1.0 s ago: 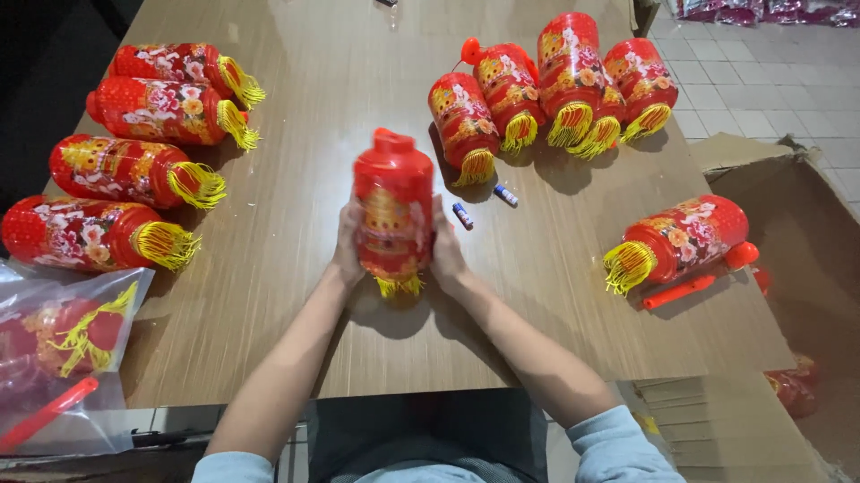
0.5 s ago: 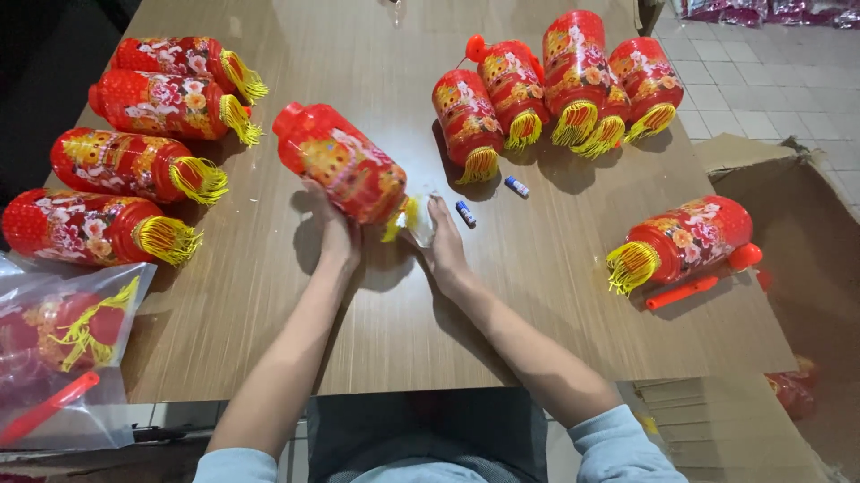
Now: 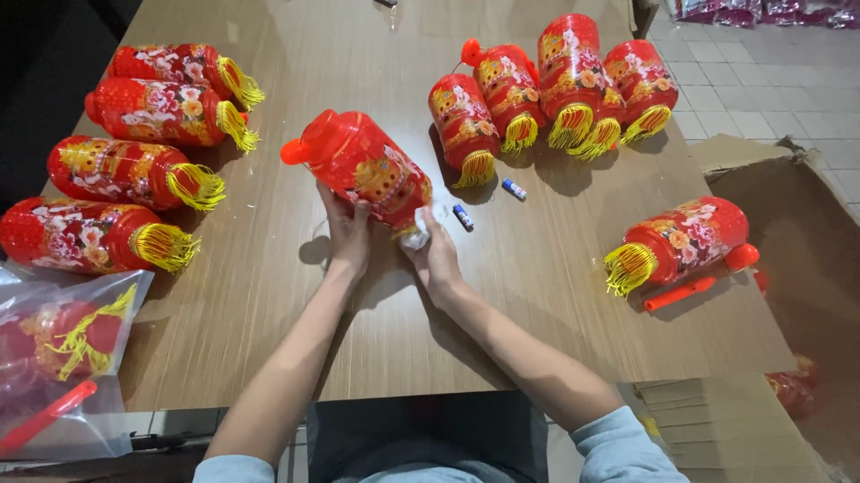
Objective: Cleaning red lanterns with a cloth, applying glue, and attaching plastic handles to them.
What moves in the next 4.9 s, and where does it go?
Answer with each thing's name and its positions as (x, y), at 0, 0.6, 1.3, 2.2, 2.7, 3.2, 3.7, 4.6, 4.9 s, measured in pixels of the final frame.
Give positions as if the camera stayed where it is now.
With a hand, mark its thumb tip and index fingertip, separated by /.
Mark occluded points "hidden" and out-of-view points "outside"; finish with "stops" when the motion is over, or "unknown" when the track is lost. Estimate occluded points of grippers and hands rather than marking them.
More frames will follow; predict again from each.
red lantern with yellow tassel: (368, 170) (408, 210) (419, 217) (404, 234) (397, 222) (411, 243) (416, 232) (407, 232) (403, 219)
white cloth: (418, 232) (422, 199) (471, 190) (465, 203) (475, 183) (450, 187) (492, 169) (445, 190) (432, 190)
left hand: (361, 194)/(313, 163) (403, 228)/(388, 171) (425, 257)/(398, 172) (371, 201)/(405, 187) (364, 194)/(405, 194) (406, 233)/(415, 186) (394, 218)/(410, 181) (431, 240)/(412, 224) (423, 227)/(381, 177)
right hand: (428, 205)/(411, 203) (425, 214)/(430, 161) (453, 222)/(461, 177) (483, 178)/(423, 178) (449, 174)/(455, 175) (450, 191)/(429, 182) (502, 177)/(499, 156) (410, 222)/(399, 197) (417, 236)/(411, 180)

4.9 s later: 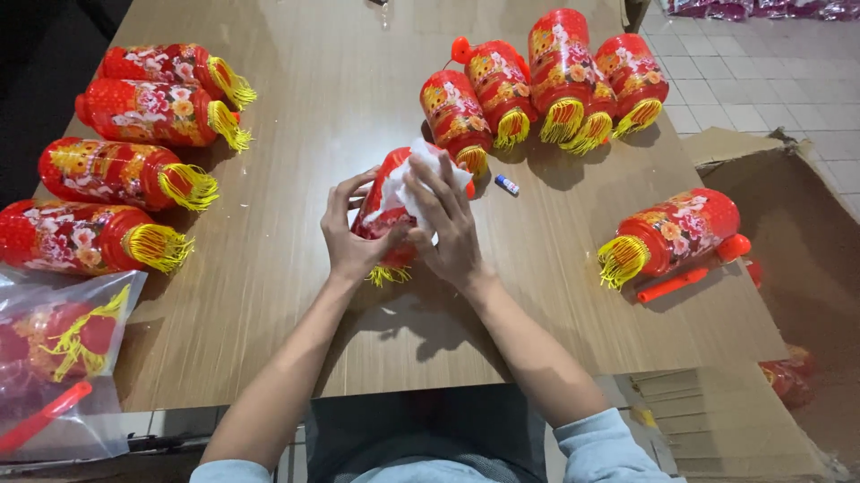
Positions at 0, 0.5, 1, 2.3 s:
red lantern with yellow tassel: (394, 215) (415, 216) (416, 232) (390, 202)
white cloth: (422, 185) (472, 176) (503, 149) (432, 191)
left hand: (414, 222)/(371, 174) (389, 210)/(388, 171) (392, 233)/(401, 183) (344, 184)/(384, 183)
right hand: (408, 232)/(401, 175) (477, 187)/(492, 173) (510, 157)/(525, 151) (429, 195)/(420, 180)

